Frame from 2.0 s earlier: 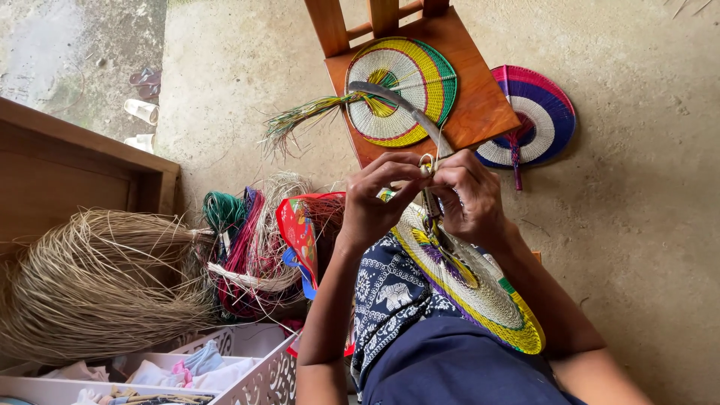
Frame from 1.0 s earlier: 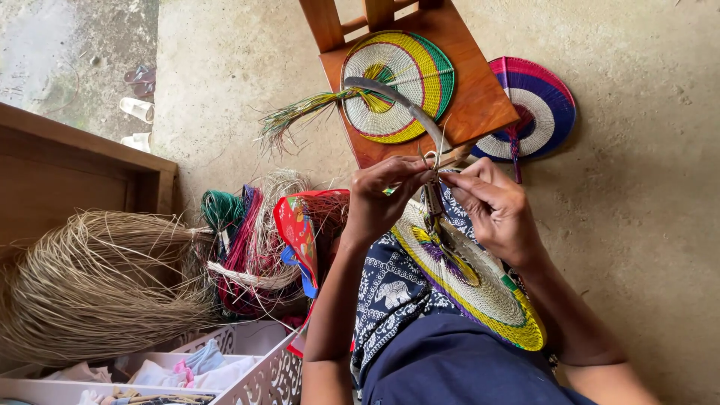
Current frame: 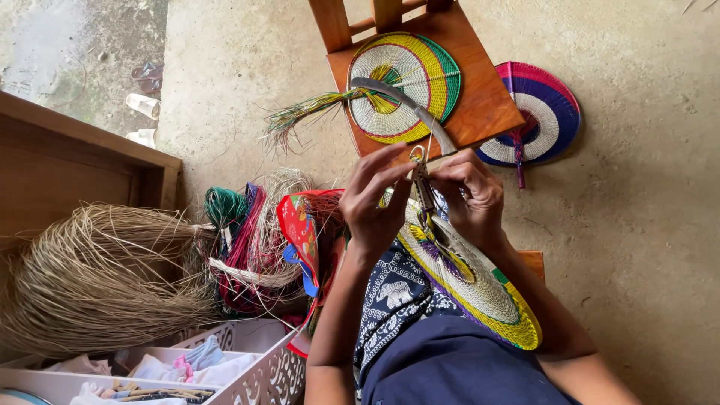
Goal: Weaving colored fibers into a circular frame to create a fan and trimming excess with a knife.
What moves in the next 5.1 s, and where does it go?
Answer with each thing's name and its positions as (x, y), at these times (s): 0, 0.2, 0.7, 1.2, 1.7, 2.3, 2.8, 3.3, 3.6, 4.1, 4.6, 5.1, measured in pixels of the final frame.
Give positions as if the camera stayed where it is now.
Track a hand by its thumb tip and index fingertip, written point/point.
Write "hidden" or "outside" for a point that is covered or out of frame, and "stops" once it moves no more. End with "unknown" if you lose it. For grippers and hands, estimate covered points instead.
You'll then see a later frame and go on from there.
yellow, white and purple woven fan: (466, 271) (460, 265) (461, 270) (459, 270) (458, 271) (461, 272) (462, 273) (465, 272) (471, 272) (485, 271) (549, 285) (576, 277)
left hand: (406, 169)/(416, 164) (361, 182)/(365, 186) (408, 192)/(403, 189) (400, 173)/(395, 172) (402, 173)/(397, 173) (407, 176)/(402, 176) (410, 176)/(403, 176) (416, 172)/(413, 177) (430, 177)/(427, 178) (456, 165)/(464, 143) (575, 171)/(600, 152) (619, 179)/(651, 156)
right hand: (429, 178)/(430, 178) (427, 176)/(430, 177) (419, 179)/(421, 179) (417, 175)/(417, 182) (418, 179)/(417, 185) (409, 190)/(416, 177) (411, 190)/(419, 178) (418, 180)/(423, 177) (427, 184)/(428, 190) (467, 209)/(468, 214) (543, 214)/(539, 219) (559, 213)/(588, 198)

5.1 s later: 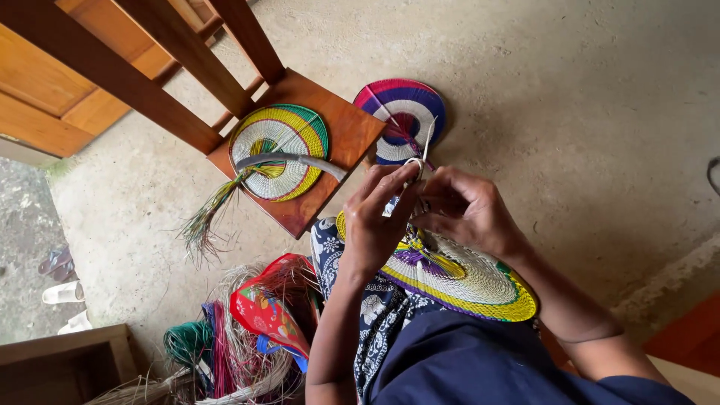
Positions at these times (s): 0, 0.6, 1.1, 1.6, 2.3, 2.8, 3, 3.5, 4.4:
left hand: (422, 183)/(421, 162) (426, 185)/(427, 169) (397, 182)/(403, 157) (412, 188)/(417, 160) (402, 196)/(387, 164) (404, 194)/(396, 169) (403, 194)/(396, 171) (407, 192)/(402, 172) (413, 192)/(407, 169)
right hand: (406, 226)/(417, 205) (438, 209)/(432, 214) (449, 201)/(444, 202) (423, 200)/(423, 202) (428, 195)/(416, 185) (423, 198)/(411, 188) (425, 194)/(411, 184) (422, 191)/(422, 188) (428, 197)/(431, 191)

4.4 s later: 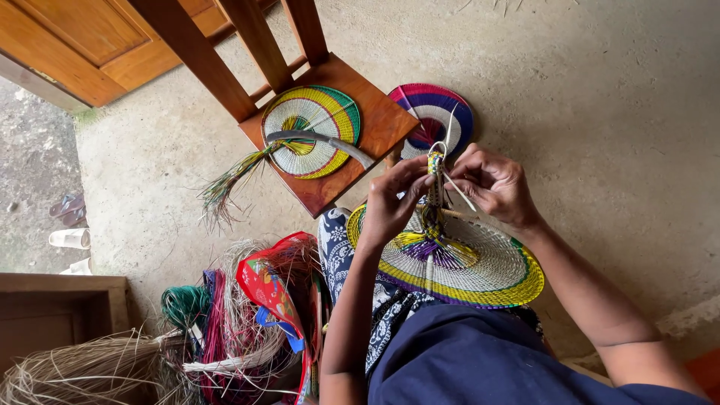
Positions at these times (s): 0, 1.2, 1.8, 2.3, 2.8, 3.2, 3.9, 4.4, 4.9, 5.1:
thin weaving needle: (459, 192) (447, 190) (446, 194) (446, 194) (445, 193) (445, 189) hidden hidden (444, 174) (443, 175)
right hand: (446, 186)/(450, 180) (445, 191)/(448, 195) (446, 186)/(450, 193) (447, 185)/(451, 192) (444, 184)/(448, 188) (446, 182)/(451, 186) (444, 178)/(452, 186) (438, 175)/(447, 187) (461, 169)/(450, 164) (463, 170)/(448, 163)

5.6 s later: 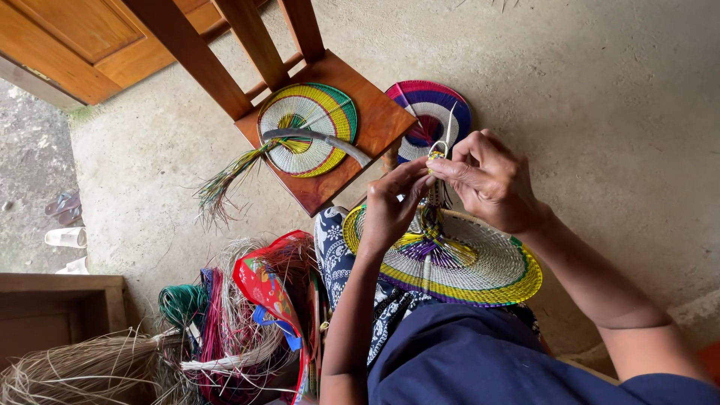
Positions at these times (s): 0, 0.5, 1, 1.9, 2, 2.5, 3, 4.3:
yellow, white and purple woven fan: (442, 252) (441, 253) (442, 254) (364, 247) (355, 246) (364, 234) (385, 233) (399, 235)
thin weaving needle: (440, 173) (436, 169) (450, 137) (413, 154) (403, 154) (383, 145) (369, 129) (369, 129)
left hand: (432, 179)/(429, 156) (430, 175)/(429, 154) (433, 185)/(432, 165) (278, 196)/(294, 184) (277, 194)/(293, 183) (319, 189)/(305, 178) (348, 170)/(341, 157) (348, 157)/(348, 156)
right hand: (440, 164)/(434, 163) (432, 150)/(440, 162) (450, 119)/(457, 130) (406, 142)/(403, 149) (405, 147)/(401, 151) (382, 142)/(393, 138) (642, 238)/(636, 249) (523, 250)/(525, 278)

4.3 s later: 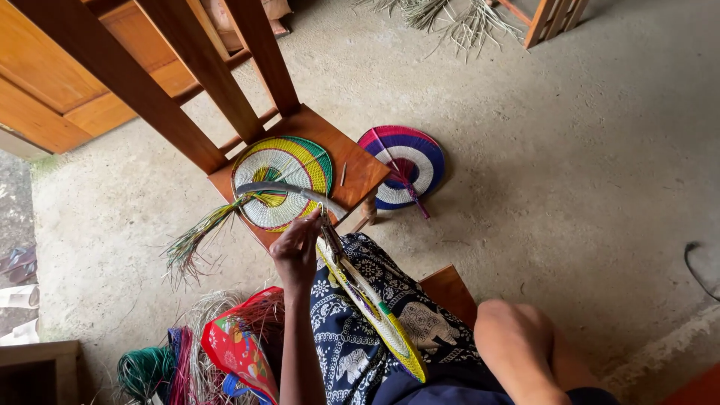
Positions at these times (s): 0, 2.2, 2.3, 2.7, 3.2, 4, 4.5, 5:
yellow, white and purple woven fan: (371, 306) (346, 327) (337, 315) (324, 314) (319, 305) (360, 321) (367, 322) (367, 322)
curved knife with wooden handle: (308, 194) (308, 194) (308, 194) (321, 202) (308, 147) (344, 252) (330, 240) (318, 238)
left hand: (321, 223)/(320, 221) (318, 252)/(310, 240) (311, 246)/(306, 232) (294, 243)/(296, 230) (268, 250)/(260, 235) (281, 229)/(279, 229) (304, 223)/(300, 229) (300, 223)/(298, 229)
right hand: (493, 316)/(497, 343) (416, 180)/(424, 188) (343, 179)/(343, 174) (333, 218)/(333, 201) (314, 180)/(315, 150) (345, 262)/(363, 241) (324, 257)/(345, 229) (321, 251)/(325, 220)

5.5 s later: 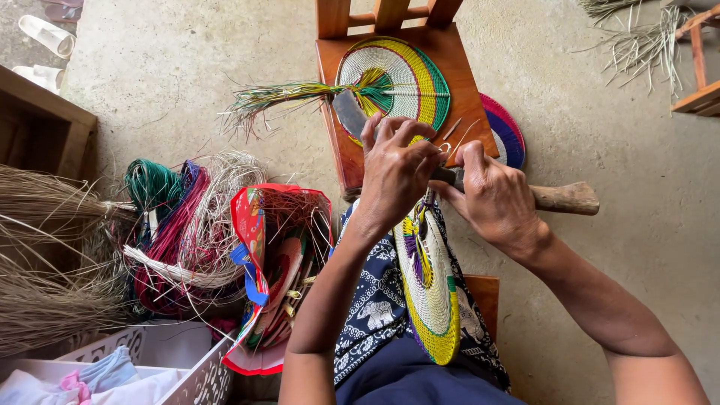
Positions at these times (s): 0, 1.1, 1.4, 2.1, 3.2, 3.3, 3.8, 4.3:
yellow, white and purple woven fan: (426, 278) (421, 275) (423, 282) (419, 282) (456, 303) (475, 295) (499, 321) (495, 317)
curved knife with wooden handle: (452, 178) (445, 173) (441, 178) (466, 159) (617, 244) (652, 243) (645, 266) (671, 265)
left hand: (447, 155)/(436, 159) (453, 153)/(445, 151) (445, 167)/(436, 164) (322, 224)/(318, 226) (459, 219)/(463, 195) (489, 232)/(489, 202) (541, 273)/(534, 265) (543, 267)/(541, 255)
right hand: (436, 187)/(462, 163) (422, 184)/(459, 163) (416, 188)/(449, 164) (466, 197)/(461, 186) (583, 242)/(538, 242) (600, 248)/(556, 240) (538, 276)/(548, 267) (547, 275)/(553, 274)

